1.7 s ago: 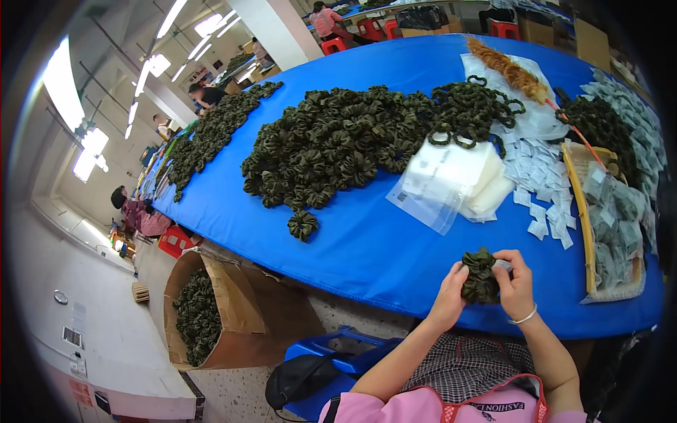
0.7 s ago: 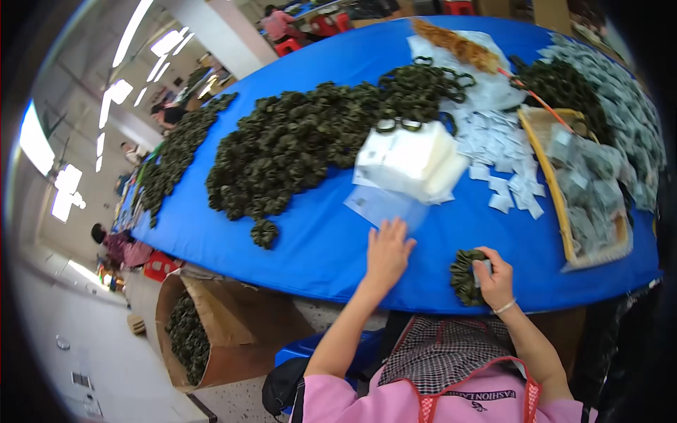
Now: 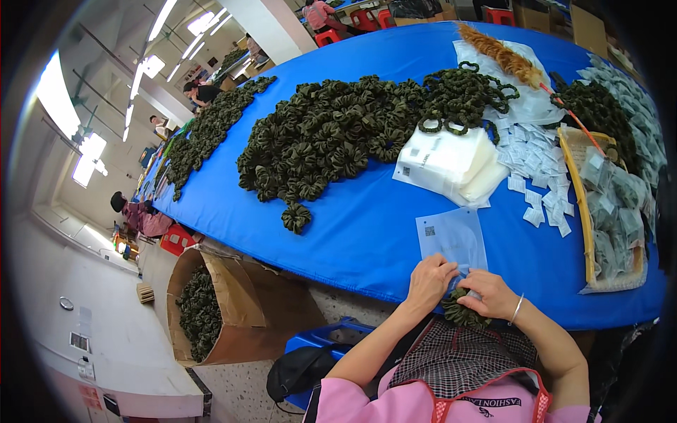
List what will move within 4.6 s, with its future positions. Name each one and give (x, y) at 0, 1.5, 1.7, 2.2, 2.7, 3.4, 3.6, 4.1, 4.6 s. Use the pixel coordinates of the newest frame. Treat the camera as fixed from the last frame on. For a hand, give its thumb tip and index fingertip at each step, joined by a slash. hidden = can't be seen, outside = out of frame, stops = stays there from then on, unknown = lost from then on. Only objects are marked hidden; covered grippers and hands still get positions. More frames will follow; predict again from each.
dark green scrunchie bundle with white sachet: (463, 309) (465, 312) (467, 311) (473, 290) (480, 277) (482, 284) (490, 289) (481, 302) (493, 268)
clear plastic bag with QR code: (453, 243) (445, 252) (446, 250) (450, 251) (479, 229) (467, 232) (464, 238) (469, 240) (459, 249)
left hand: (455, 272)/(453, 265) (443, 274)/(452, 260) (436, 276)/(445, 260) (458, 261)/(456, 258) (460, 259)/(463, 252) (459, 259)/(453, 260) (453, 258)/(446, 257) (475, 254)/(470, 254) (471, 266)/(467, 264)
right hand: (460, 303)/(460, 287) (460, 305)/(462, 290) (461, 303)/(463, 289) (471, 273)/(475, 259) (490, 254)/(490, 248) (479, 260)/(481, 256) (488, 270)/(488, 264) (482, 280)/(483, 257) (500, 247)/(504, 239)

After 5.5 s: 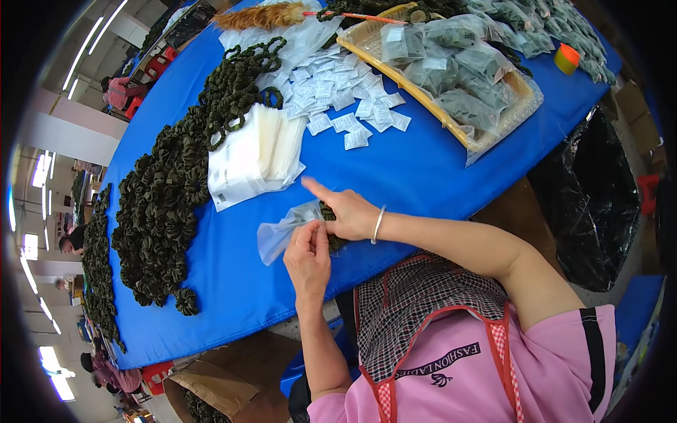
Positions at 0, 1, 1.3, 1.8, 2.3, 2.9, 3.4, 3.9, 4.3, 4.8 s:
dark green scrunchie bundle with white sachet: (329, 225) (330, 201) (337, 208) (343, 196) (350, 191) (360, 180) (364, 181) (360, 181) (364, 181) (370, 200)
clear plastic bag with QR code: (291, 233) (333, 205) (338, 215) (348, 207) (358, 198) (364, 187) (369, 189) (368, 191) (369, 191) (367, 197)
left hand: (323, 229)/(318, 224) (372, 244)/(349, 216) (357, 266)/(335, 225) (333, 235)/(333, 245) (352, 234)/(367, 233) (341, 225)/(351, 225) (348, 226)/(357, 222) (357, 234)/(363, 232) (354, 233)/(356, 217) (345, 226)/(353, 238)
right hand: (321, 223)/(311, 194) (336, 213)/(344, 177) (348, 222)/(336, 203) (383, 206)/(378, 176) (371, 257)/(369, 252) (411, 239)/(408, 230) (367, 251)/(366, 247) (601, 172)/(600, 169) (438, 210)/(416, 205) (389, 185)/(393, 184)

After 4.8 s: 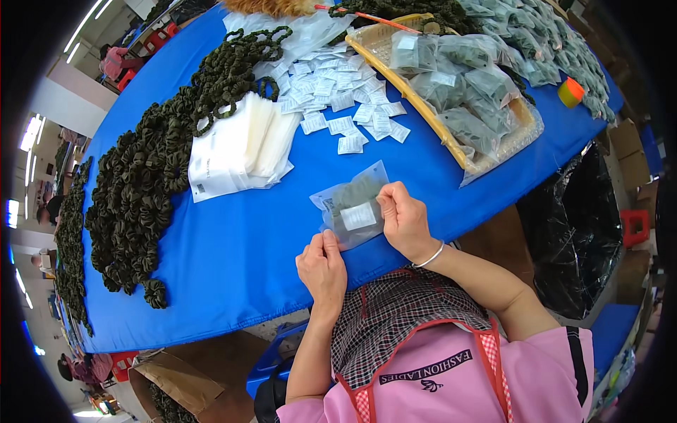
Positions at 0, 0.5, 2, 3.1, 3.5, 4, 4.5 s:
dark green scrunchie bundle with white sachet: (357, 208) (357, 213) (470, 76) stops
clear plastic bag with QR code: (353, 205) (355, 214) (474, 79) stops
large dark green scrunchie: hidden hidden (183, 212) (239, 222) (223, 226) (322, 210) (341, 201)
small white sachet: hidden hidden (331, 195) hidden hidden (337, 200) (355, 196)
thin dark green hair tie: (267, 89) (267, 89) (267, 89) (269, 94) (244, 118) (315, 197) (337, 194)
clear plastic bag with QR code: hidden hidden (217, 163) (217, 163) (217, 163) (217, 163) (219, 177)
left hand: (329, 233)/(335, 247) (328, 224)/(323, 236) (185, 217)/(180, 213) (251, 232)/(237, 228) (227, 233)/(223, 226) (309, 211)/(319, 201) (221, 188)/(216, 185)
right hand: (380, 196)/(384, 196) (364, 218)/(370, 177) (329, 200)/(332, 196) (282, 90)/(279, 92) (254, 114)/(257, 113) (320, 202)/(316, 169) (339, 199)/(337, 174)

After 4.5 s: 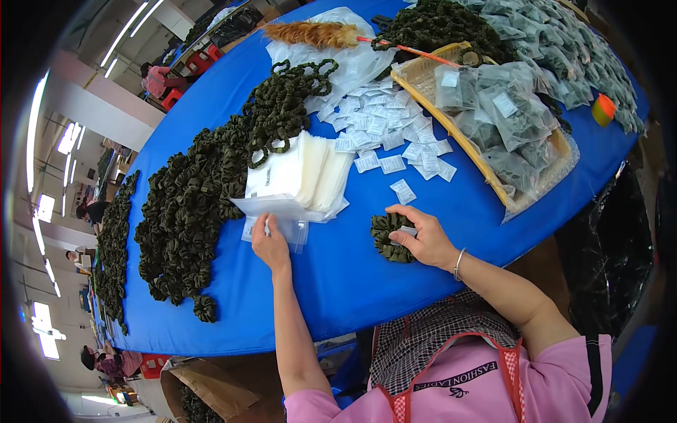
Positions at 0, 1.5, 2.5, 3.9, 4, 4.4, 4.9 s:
large dark green scrunchie: (392, 237) (371, 281) (371, 232) (370, 240) (369, 235) (370, 231) (370, 229)
small white sachet: (405, 233) (378, 277) (380, 229) (364, 245) (367, 238) (366, 233) (368, 233)
clear plastic bag with QR code: (275, 207) (330, 257) (354, 224) (372, 246) (372, 241) (373, 241) (379, 238)
clear plastic bag with QR code: (275, 229) (334, 272) stops
left hand: (277, 217)/(272, 214) (341, 272)/(344, 267) (381, 265)/(368, 256) (359, 275)/(368, 278) (361, 274)/(373, 274) (358, 275)/(362, 278) (361, 272)/(371, 270)
right hand: (391, 236)/(389, 211) (372, 284)/(371, 263) (382, 232)/(391, 202) (395, 285)/(397, 277) (384, 292)/(384, 288) (414, 278)/(416, 278) (378, 299)/(376, 295)

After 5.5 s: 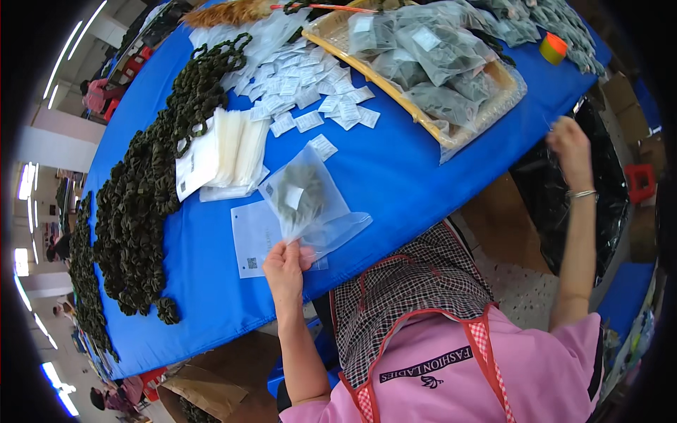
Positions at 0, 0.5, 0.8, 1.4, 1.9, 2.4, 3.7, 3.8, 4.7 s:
large dark green scrunchie: (297, 192) (303, 193) (306, 201) (307, 208) (323, 206) (326, 200) hidden hidden hidden
small white sachet: (293, 197) (299, 198) (302, 206) (303, 214) (328, 212) (324, 215) hidden hidden hidden
clear plastic bag with QR code: (308, 203) (310, 201) (302, 204) (300, 208) (317, 206) (321, 200) hidden hidden (387, 7)
clear plastic bag with QR code: (264, 239) (264, 239) (264, 239) (264, 239) (264, 239) (264, 239) (230, 223) (229, 222) (225, 229)
left hand: (294, 240)/(299, 240) (300, 242)/(300, 222) (304, 243)/(300, 238) (294, 240)/(296, 241) (300, 234)/(307, 242) (308, 227)/(305, 235) (268, 237)/(261, 226) stops
right hand: (559, 133)/(556, 134) (394, 212)/(375, 210) (340, 226)/(342, 223) (337, 213)/(341, 209) (341, 183)/(347, 186) (330, 202)/(341, 173) (364, 8)/outside (357, 20)/(365, 10) (289, 127)/(288, 126)

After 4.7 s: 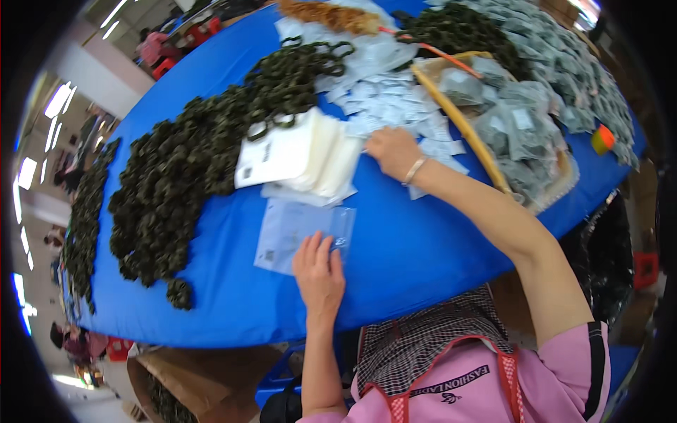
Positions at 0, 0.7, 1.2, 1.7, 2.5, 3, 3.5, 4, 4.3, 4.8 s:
clear plastic bag with QR code: (304, 237) (294, 237) (294, 237) (294, 237) (365, 251) (372, 249) (367, 256) (387, 199) (379, 211) (364, 205)
large dark green scrunchie: (220, 180) (220, 179) (230, 218) (325, 232) (434, 306) (422, 310) (414, 287) (418, 253) (415, 246) (392, 236)
small white sachet: hidden (426, 169) (389, 196) (341, 231) (431, 293) hidden hidden hidden hidden hidden
thin dark green hair tie: (282, 119) (282, 119) (278, 122) (332, 228) (421, 297) hidden hidden hidden hidden hidden
left hand: (334, 252)/(328, 240) (221, 198)/(214, 191) (219, 225)/(223, 221) (310, 235)/(315, 216) (383, 287)/(379, 270) (374, 266)/(373, 262) (385, 262)/(386, 263) (400, 261)/(380, 246) (397, 260)/(388, 245) (388, 234)/(377, 221)
right hand: (377, 153)/(376, 152) (419, 171)/(421, 170) (285, 120)/(288, 121) (337, 232)/(328, 212) (420, 306)/(408, 283) (403, 305)/(397, 287) (400, 269)/(397, 248) (410, 222)/(406, 216) (417, 218)/(420, 198) (399, 220)/(396, 192)

